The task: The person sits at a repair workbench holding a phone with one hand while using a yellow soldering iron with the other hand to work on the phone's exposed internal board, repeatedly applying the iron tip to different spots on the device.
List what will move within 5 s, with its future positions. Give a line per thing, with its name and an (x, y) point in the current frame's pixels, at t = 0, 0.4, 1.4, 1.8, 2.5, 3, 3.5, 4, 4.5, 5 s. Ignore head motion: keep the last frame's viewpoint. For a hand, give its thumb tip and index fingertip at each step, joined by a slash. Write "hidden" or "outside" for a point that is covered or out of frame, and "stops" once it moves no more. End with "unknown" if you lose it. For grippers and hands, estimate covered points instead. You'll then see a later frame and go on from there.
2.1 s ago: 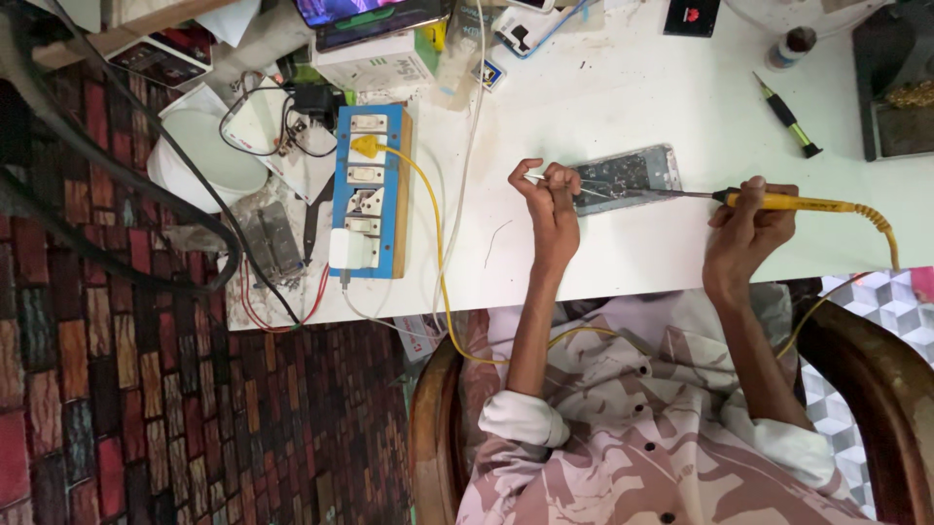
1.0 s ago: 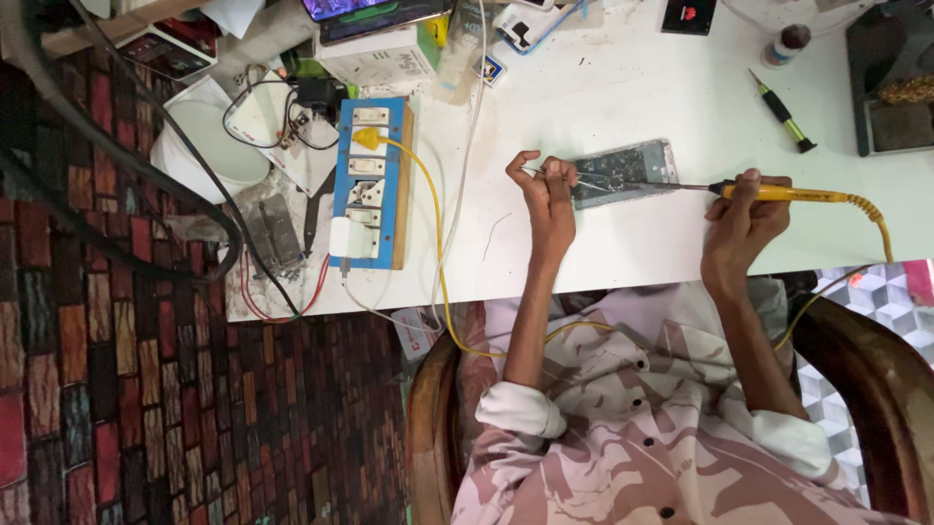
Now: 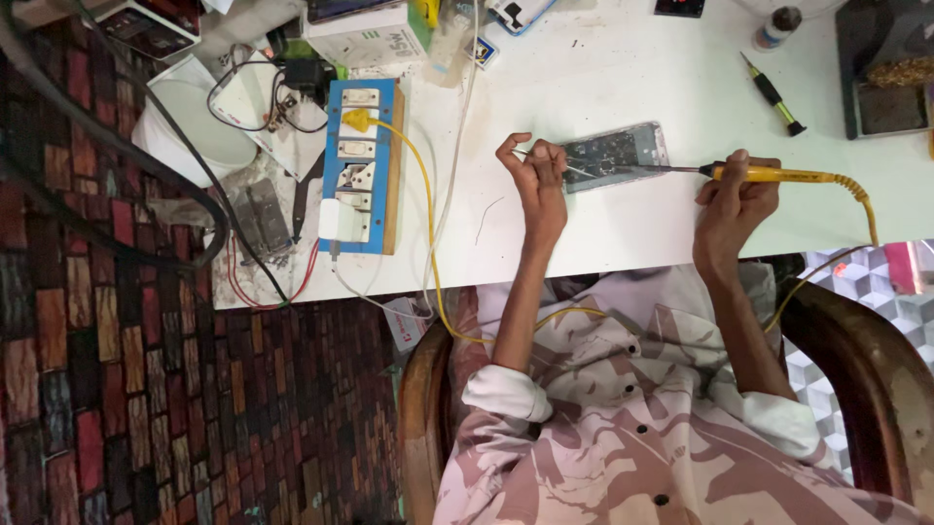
yellow soldering iron: (744, 172) (743, 175) (740, 177) (744, 181) (753, 184) (756, 189) (752, 194) (759, 195) (753, 199) (746, 192)
right hand: (741, 151)/(729, 165) (741, 152)/(730, 165) (735, 159)/(726, 171) (744, 163)/(737, 172) (757, 166)/(747, 177) (763, 171)/(753, 182) (758, 173)/(743, 188) (768, 175)/(753, 188) (759, 180)/(748, 193) (751, 170)/(737, 191)

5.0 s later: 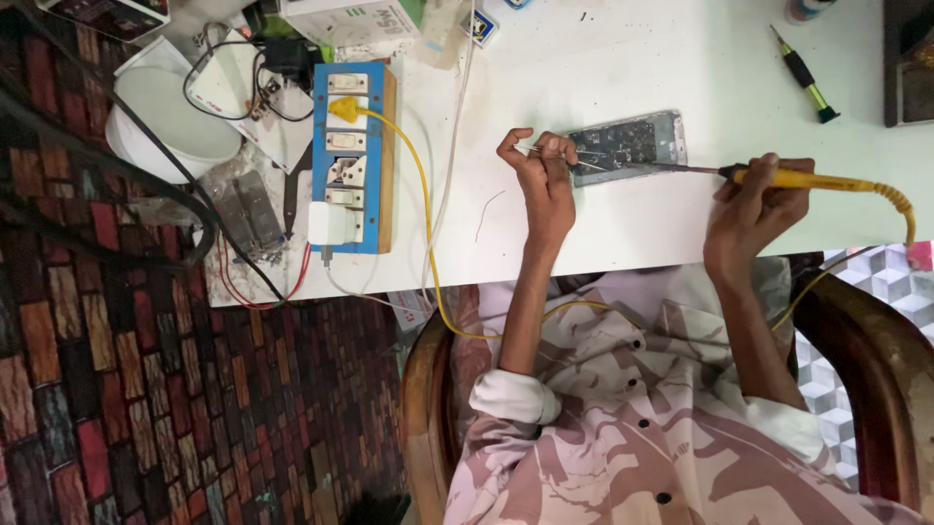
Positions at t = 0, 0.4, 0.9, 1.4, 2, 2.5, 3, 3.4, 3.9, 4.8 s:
metal tweezers: (565, 159) (564, 157) (567, 157) (566, 156) (564, 156) (563, 152) (564, 152) (544, 153) (535, 150) (564, 148)
left hand: (554, 139)/(540, 132) (553, 138)/(541, 131) (554, 138)/(541, 131) (554, 138)/(542, 131) (557, 144)/(541, 139) (554, 138)/(540, 135) (546, 136)/(540, 128) (519, 144)/(516, 132) (504, 148)/(511, 137) (555, 134)/(557, 122)
right hand: (773, 153)/(756, 175) (770, 148)/(755, 161) (793, 155)/(776, 166) (783, 146)/(770, 157) (780, 151)/(769, 167) (789, 151)/(775, 162) (781, 145)/(767, 156) (778, 143)/(764, 155) (791, 149)/(773, 161) (774, 143)/(759, 150)

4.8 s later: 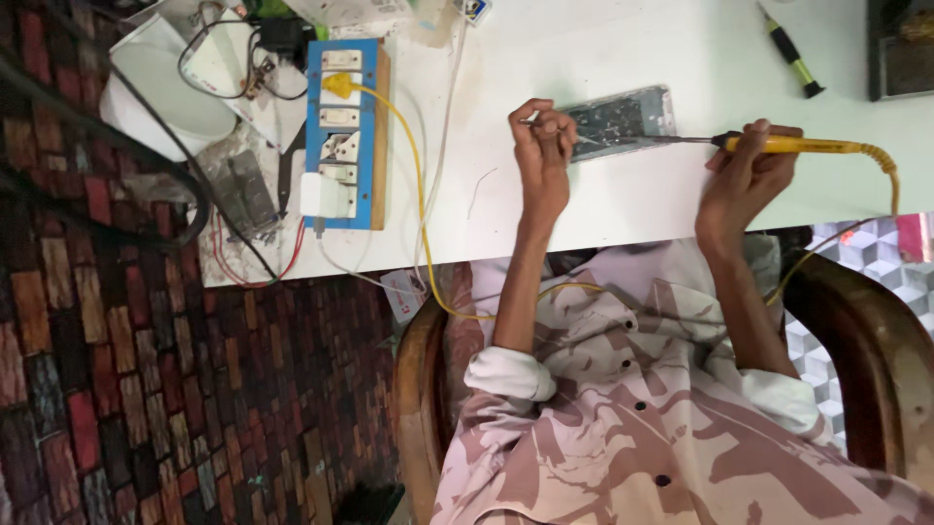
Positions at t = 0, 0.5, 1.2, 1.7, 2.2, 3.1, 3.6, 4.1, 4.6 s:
left hand: (548, 117)/(550, 105) (556, 116)/(552, 94) (555, 109)/(551, 87) (559, 106)/(560, 94) (562, 108)/(560, 94) (546, 106)/(548, 97) (544, 97)/(546, 87) (543, 104)/(543, 93) (546, 107)/(543, 101)
right hand: (763, 125)/(749, 133) (762, 121)/(752, 136) (769, 121)/(757, 136) (768, 115)/(757, 132) (779, 126)/(770, 132) (776, 129)/(762, 142) (771, 128)/(757, 138) stops

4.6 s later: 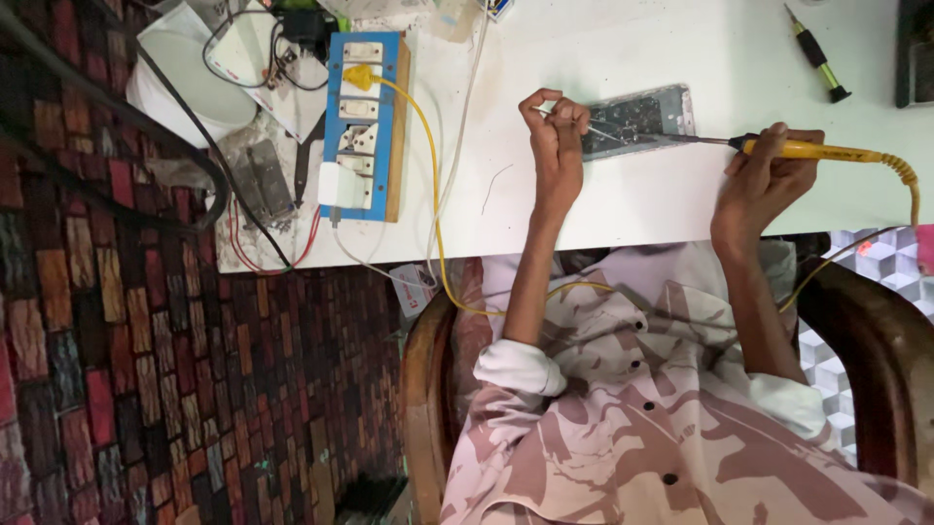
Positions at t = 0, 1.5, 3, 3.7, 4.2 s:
right hand: (781, 122)/(771, 138) (782, 129)/(771, 149) (784, 123)/(771, 131) (791, 127)/(778, 132) (802, 135)/(787, 145)

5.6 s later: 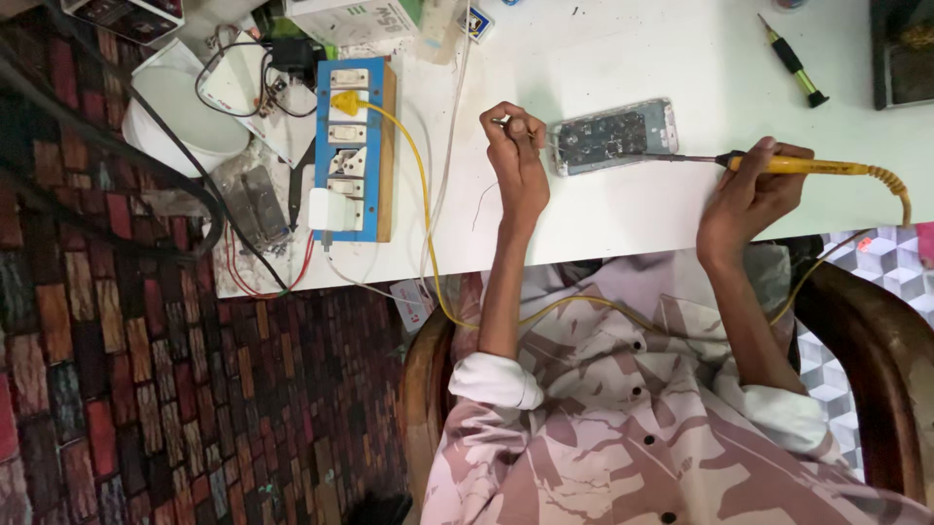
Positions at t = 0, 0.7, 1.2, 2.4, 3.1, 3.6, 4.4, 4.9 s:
yellow soldering iron: (762, 163) (783, 163) (779, 162) (785, 169) (782, 156) (789, 166) (787, 170) (754, 164)
metal tweezers: (528, 128) (549, 126) (567, 108) (559, 138) (540, 141) (574, 166) (528, 108) (561, 149)
opened phone with exposed board: (614, 137) (634, 134) (634, 134) (634, 138) (627, 144) (636, 162) (581, 146) (594, 151)
left hand: (516, 114)/(522, 112) (527, 114)/(534, 109) (551, 85)/(556, 81) (553, 120)/(561, 120) (530, 126)/(533, 121) (560, 150)/(570, 150) (506, 91)/(511, 85) (526, 141)/(540, 139)
right hand: (767, 141)/(760, 152) (796, 145)/(787, 145) (792, 140)/(780, 143) (802, 140)/(793, 151) (792, 136)/(779, 139) (811, 144)/(790, 154) (805, 149)/(786, 160) (764, 141)/(753, 152)

